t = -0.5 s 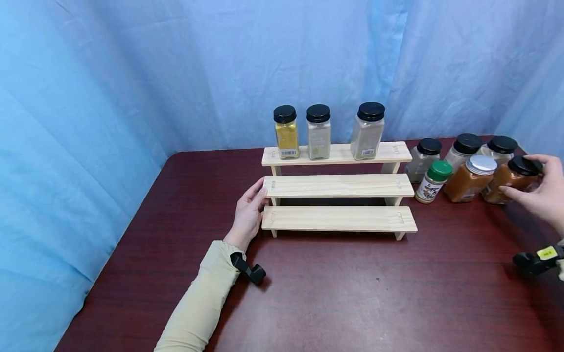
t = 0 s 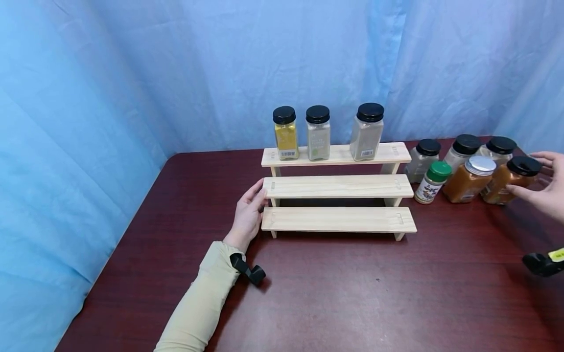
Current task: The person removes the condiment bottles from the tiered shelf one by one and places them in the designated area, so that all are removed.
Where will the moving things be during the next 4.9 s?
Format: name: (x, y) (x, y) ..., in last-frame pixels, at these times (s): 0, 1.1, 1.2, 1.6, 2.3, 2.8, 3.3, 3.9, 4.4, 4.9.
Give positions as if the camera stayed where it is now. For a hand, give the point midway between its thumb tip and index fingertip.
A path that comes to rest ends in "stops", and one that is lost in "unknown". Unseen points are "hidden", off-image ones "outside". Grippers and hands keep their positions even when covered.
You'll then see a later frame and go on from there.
right hand: (523, 168) (510, 153) (498, 155) (454, 162) (404, 158) (389, 139) (377, 124) (369, 124) stops

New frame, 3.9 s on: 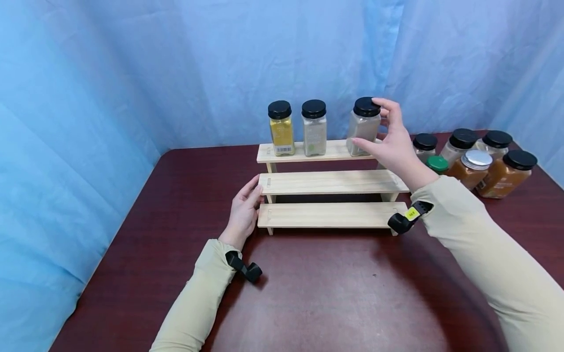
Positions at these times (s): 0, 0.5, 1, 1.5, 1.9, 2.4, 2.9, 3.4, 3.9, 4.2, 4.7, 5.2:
gray spice jar with black lid: (363, 127) (363, 127) (365, 128) (367, 128) (384, 131) (406, 153) (427, 181) (448, 200) (454, 205) (451, 204) (447, 201) (444, 204)
right hand: (366, 119) (367, 120) (368, 123) (369, 124) (388, 126) (412, 148) (434, 176) (458, 197) (458, 202) (456, 197) (454, 195) (450, 198)

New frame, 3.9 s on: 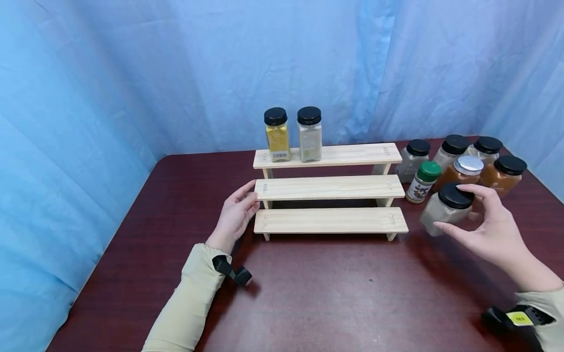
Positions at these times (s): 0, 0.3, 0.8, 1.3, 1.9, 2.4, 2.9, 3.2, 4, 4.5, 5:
right hand: (452, 206) (450, 201) (447, 199) (444, 202) (446, 204) (447, 205) (451, 193) (455, 183) (440, 178) (413, 176) (378, 166)

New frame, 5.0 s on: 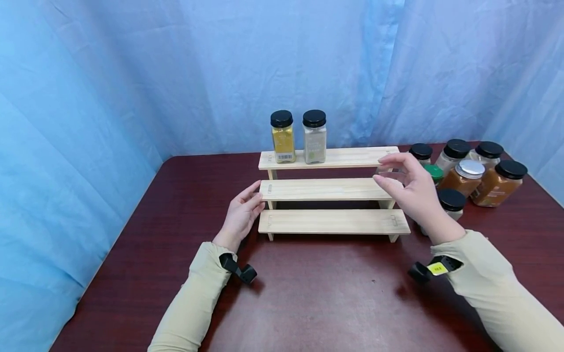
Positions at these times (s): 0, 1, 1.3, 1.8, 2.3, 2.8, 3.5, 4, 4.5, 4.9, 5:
off-white spice jar with black lid: (315, 137) (315, 137) (315, 137) (315, 137) (315, 136) (314, 137) (316, 138) (318, 140) (329, 142) (358, 149) hidden
right hand: (381, 168) (335, 135) (327, 132) (318, 131) (317, 132) (316, 131) (317, 133) (320, 135) (333, 136) (363, 140) unknown

